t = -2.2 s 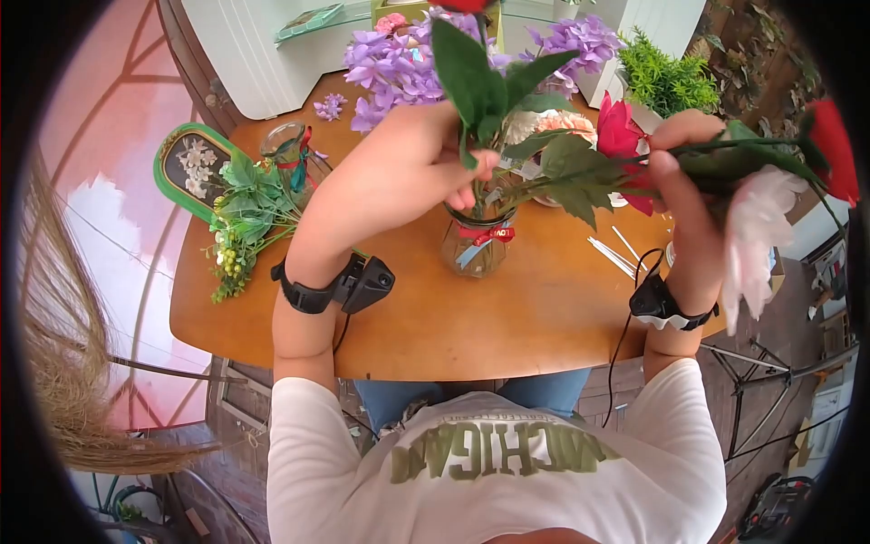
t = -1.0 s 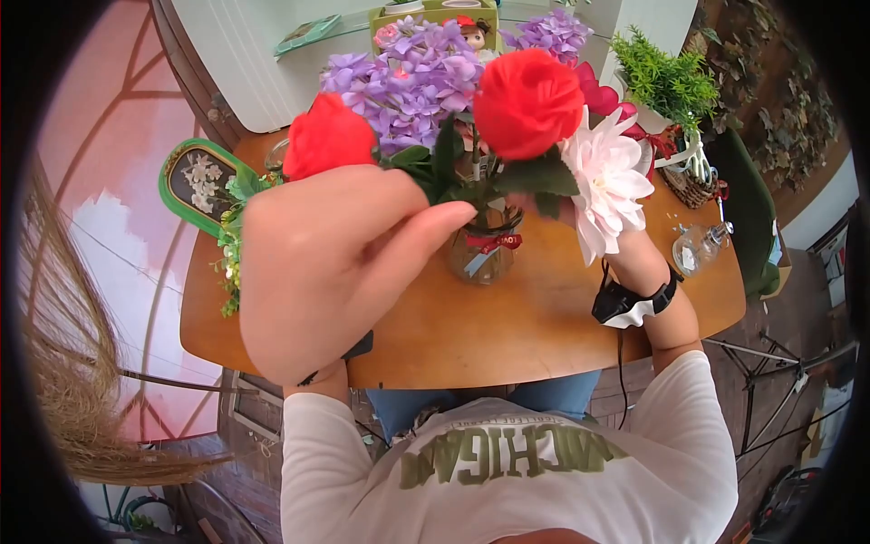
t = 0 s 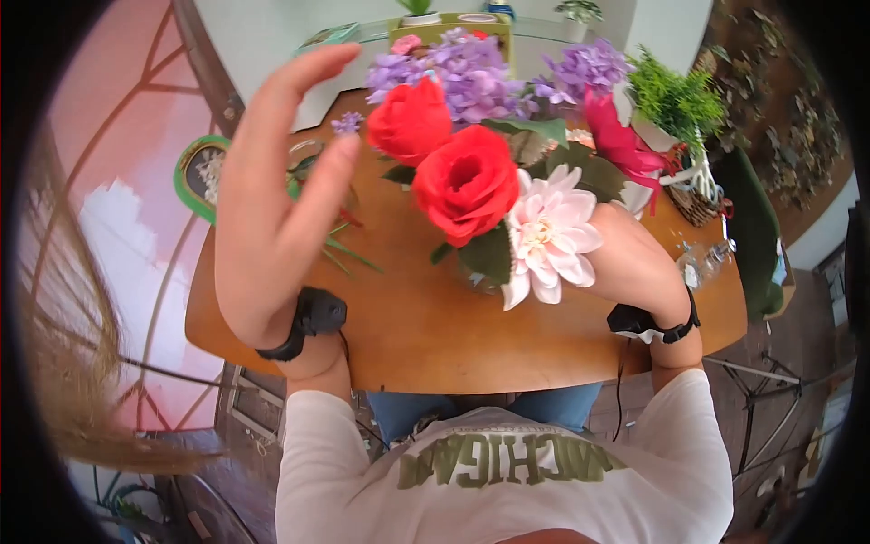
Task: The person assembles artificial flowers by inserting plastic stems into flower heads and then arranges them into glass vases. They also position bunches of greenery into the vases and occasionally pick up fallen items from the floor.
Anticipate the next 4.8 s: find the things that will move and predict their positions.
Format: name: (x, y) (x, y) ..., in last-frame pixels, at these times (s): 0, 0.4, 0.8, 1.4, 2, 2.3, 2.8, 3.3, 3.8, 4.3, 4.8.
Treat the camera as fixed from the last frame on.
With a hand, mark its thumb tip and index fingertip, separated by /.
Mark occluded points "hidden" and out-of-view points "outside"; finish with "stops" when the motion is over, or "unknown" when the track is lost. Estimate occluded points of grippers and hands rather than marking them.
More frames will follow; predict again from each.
glass vase with red and blue ribbon: (478, 276) (475, 277) (430, 279) (332, 188) (338, 178) stops
glass vase with teal and red ribbon: (313, 174) (313, 174) (304, 206) (179, 254) (153, 267) (155, 269) (154, 300) (242, 324) (426, 262) (438, 231) (420, 240)
red rose stem: (409, 122) (386, 137) (333, 181) hidden hidden hidden hidden hidden hidden hidden hidden
red rose and pink dahlia bunch: (506, 211) (498, 223) (446, 273) (268, 132) (271, 124) (275, 116) stops
white flower bunch: (243, 251) (243, 251) (243, 251) (243, 251) (243, 251) (243, 251) hidden hidden hidden (355, 43) (322, 72)
fern and clover greenery bunch: (263, 203) (263, 203) (263, 203) hidden hidden hidden hidden hidden hidden outside (507, 11)
green berry branch: (240, 291) (240, 291) (240, 291) (240, 291) hidden hidden hidden hidden (607, 35) outside (617, 8)
left hand: (340, 137)/(349, 60) (318, 145)/(286, 115) (323, 175)/(301, 152) (196, 168)/(175, 157) (174, 191)/(156, 179) (181, 199)/(162, 178) (185, 281)/(149, 235) (291, 315)/(251, 233) (435, 243)/(441, 180) (438, 231)/(442, 174) (474, 127)/(476, 99)
right hand: (552, 264)/(546, 240) (524, 263)/(520, 245) (451, 286)/(452, 266) (324, 171)/(336, 159) (322, 154)/(319, 136) (320, 230)/(333, 193) (281, 241)/(285, 223) (229, 104)/(216, 109) (591, 71)/(553, 47) (570, 68)/(534, 53) (497, 113)/(489, 93)

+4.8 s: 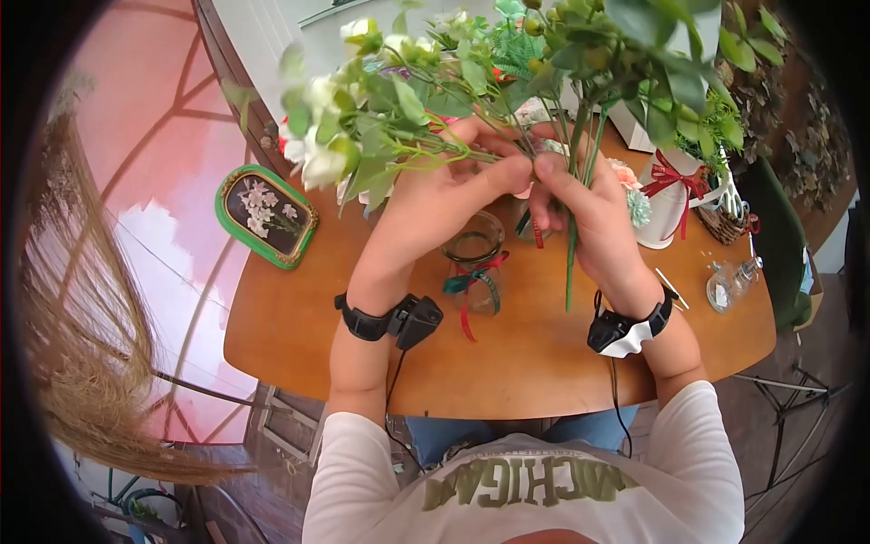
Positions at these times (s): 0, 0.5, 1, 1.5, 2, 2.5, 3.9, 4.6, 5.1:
white flower bunch: (374, 116) (306, 89) (479, 106) (480, 165) (487, 192) stops
fern and clover greenery bunch: (544, 54) (597, 45) (639, 85) (603, 73) (567, 53) (556, 30) (355, 181) (274, 170) (260, 196)
green berry branch: (646, 54) (690, 64) (724, 102) (716, 99) (706, 69) (755, 57) (742, 150) (740, 175) (744, 244)
left hand: (521, 172)/(519, 142) (444, 119)/(439, 99) (484, 176)/(458, 152) (440, 211)/(427, 201) (455, 204)/(433, 98) (424, 159)/(405, 125) (185, 206)/(178, 181) (188, 184)/(153, 204) (214, 218)/(148, 264)
right hand: (541, 157)/(530, 135) (592, 122)/(585, 99) (620, 121)/(608, 89) (604, 124)/(590, 98) (582, 135)/(569, 111) (607, 147)/(569, 128) (707, 132)/(648, 114) (632, 173)/(596, 179) (618, 176)/(586, 189)

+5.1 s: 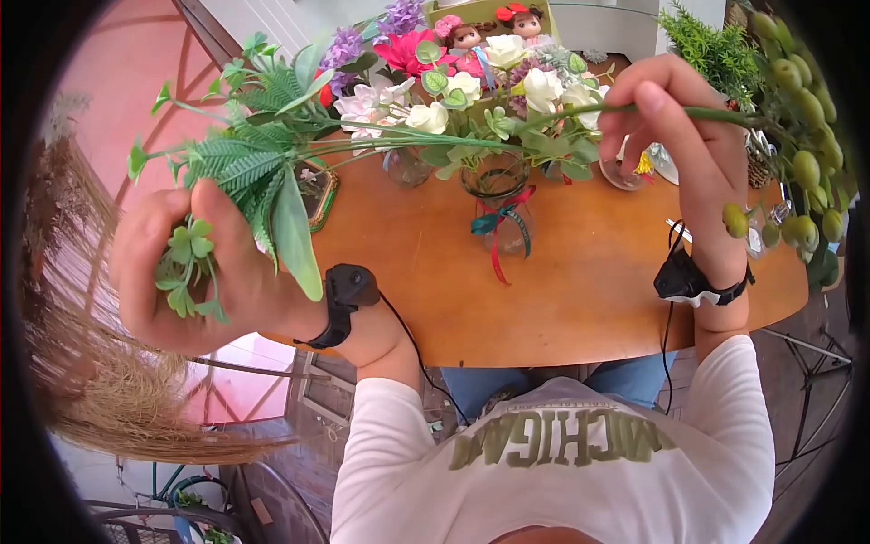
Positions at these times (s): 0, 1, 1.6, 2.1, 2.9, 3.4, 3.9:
glass vase with teal and red ribbon: (500, 211) (512, 247) (511, 245) (437, 254) (349, 266) (320, 264) (330, 259)
white flower bunch: (500, 109) (500, 109) (542, 72) (475, 61) (302, 164) (276, 178) (292, 160)
fern and clover greenery bunch: (265, 150) (460, 157) (452, 165) (443, 157) (276, 221) (227, 247) (233, 238)
green berry branch: (788, 136) (547, 140) (552, 152) (557, 125) (330, 185) (264, 230) (274, 221)
left hand: (210, 167)/(145, 223) (476, 241)/(491, 129) (439, 154)/(421, 59) (210, 139)/(208, 103) (154, 465)/(168, 467) (152, 461)/(165, 462) (174, 480)/(181, 477)
right hand: (641, 82)/(609, 101) (524, 194)/(531, 184) (536, 219)/(552, 207) (502, 216)/(500, 197) (347, 242)/(355, 220) (303, 254)/(299, 227) (316, 247)/(310, 217)

